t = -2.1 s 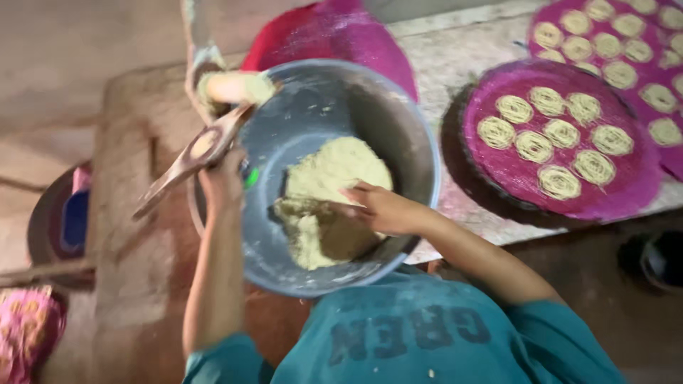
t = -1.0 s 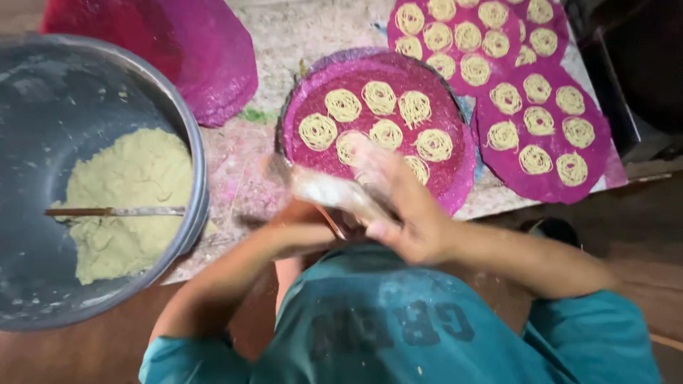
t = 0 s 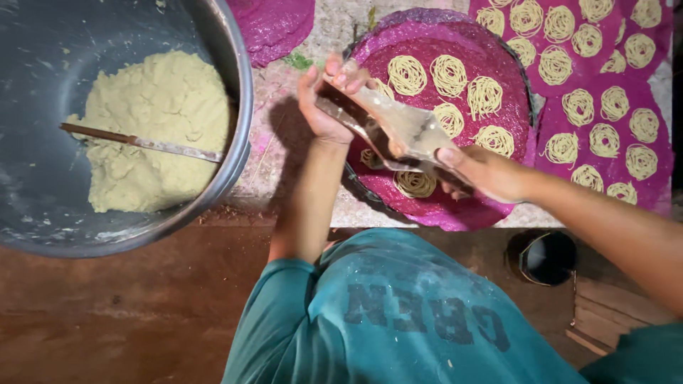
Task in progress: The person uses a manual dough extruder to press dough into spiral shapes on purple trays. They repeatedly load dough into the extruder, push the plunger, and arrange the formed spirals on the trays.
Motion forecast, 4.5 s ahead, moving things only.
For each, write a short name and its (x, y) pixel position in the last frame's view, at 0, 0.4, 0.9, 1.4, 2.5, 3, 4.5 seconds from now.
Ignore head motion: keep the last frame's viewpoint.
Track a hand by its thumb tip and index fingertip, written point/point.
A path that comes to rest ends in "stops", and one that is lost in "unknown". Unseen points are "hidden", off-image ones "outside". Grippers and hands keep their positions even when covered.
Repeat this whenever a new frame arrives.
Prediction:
wooden dough extruder with plunger: (400, 139) (396, 135) (396, 135) (411, 111) outside (284, 32) (284, 32)
red round mesh mat with dough spirals: (440, 115) (440, 115) (440, 115) (440, 115) (440, 115) (450, 136) (448, 134)
left hand: (311, 65)/(329, 73) (300, 61)/(320, 73) (301, 55)/(322, 69) (335, 64)/(374, 72) (317, 191)/(316, 183) (364, 132)/(359, 120) (377, 117)/(366, 93)
right hand: (446, 149)/(445, 181) (441, 150)/(446, 186) (440, 148)/(450, 182) (456, 138)/(451, 154) (268, 48)/(290, 8) (531, 98)/(548, 84) (543, 120)/(554, 119)

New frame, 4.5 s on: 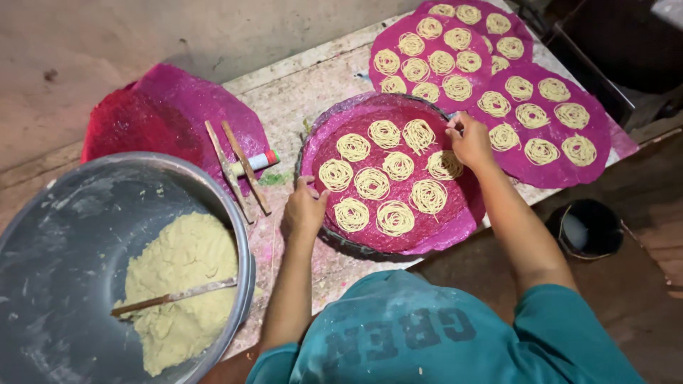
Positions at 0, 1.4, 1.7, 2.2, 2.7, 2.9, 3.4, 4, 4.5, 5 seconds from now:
wooden dough extruder with plunger: (240, 169) (240, 169) (240, 169) (240, 169) (240, 169) (240, 169) (230, 157) (286, 137) (380, 180) (376, 178)
red round mesh mat with dough spirals: (388, 176) (460, 46) (440, 52) (423, 62) stops
left hand: (326, 194)/(310, 182) (406, 42)/(399, 43) (389, 50)/(383, 53) (376, 81)/(371, 77) (291, 242)/(277, 240) (287, 252)/(262, 254) (287, 274)/(270, 269) (304, 208)/(275, 185) (361, 222)/(345, 189) (258, 161)/(298, 118)
right hand: (446, 130)/(452, 125) outside (506, 1)/outside (524, 16)/(527, 9) (447, 66)/(443, 61) (374, 117)/(367, 110) (238, 188)/(241, 175) (298, 175)/(295, 145) (435, 210)/(417, 160) (426, 178)/(430, 205)

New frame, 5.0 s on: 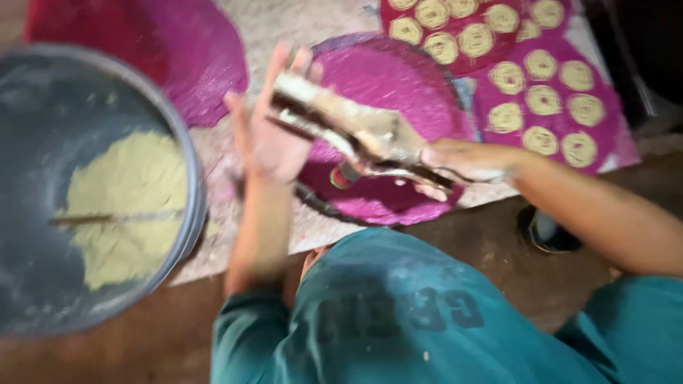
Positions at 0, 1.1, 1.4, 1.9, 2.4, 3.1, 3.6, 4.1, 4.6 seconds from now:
wooden dough extruder with plunger: (368, 144) (353, 145) (340, 138) (362, 127) (375, 110) (368, 222) (338, 161) outside (35, 234)
left hand: (228, 100)/(288, 55) (236, 114)/(263, 122) (223, 104)/(251, 112) (268, 98)/(302, 99) (320, 148)/(313, 123) (357, 225)/(363, 197) (284, 205)/(304, 201) outside outside
right hand: (421, 159)/(418, 187) (383, 135)/(406, 159) (371, 136)/(387, 154) (391, 128)/(397, 137) (396, 124)/(400, 119) (442, 204)/(434, 206) (400, 72)/(397, 71) (119, 169)/(96, 155) (109, 203)/(111, 198)

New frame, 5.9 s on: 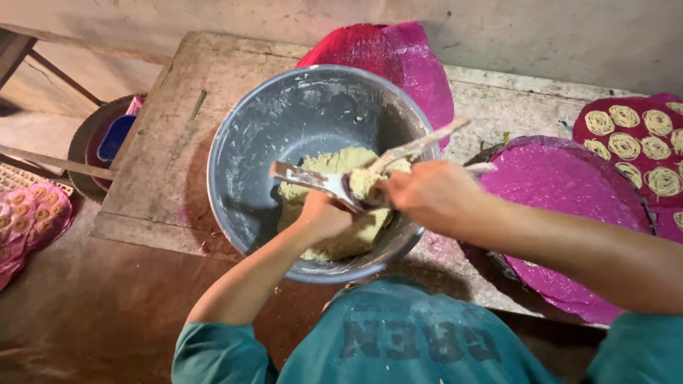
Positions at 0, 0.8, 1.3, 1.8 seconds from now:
wooden dough extruder with plunger: (361, 183) (363, 171) (360, 170) (348, 130)
long knife with wooden handle: (448, 175) (438, 181) (468, 166) hidden
left hand: (367, 204)/(361, 176) (371, 191)/(369, 145) (367, 185)/(368, 135) (349, 144)/(339, 104)
right hand: (410, 194)/(405, 188) (393, 190)/(392, 179) (428, 179)/(422, 172) (398, 174)/(391, 144)

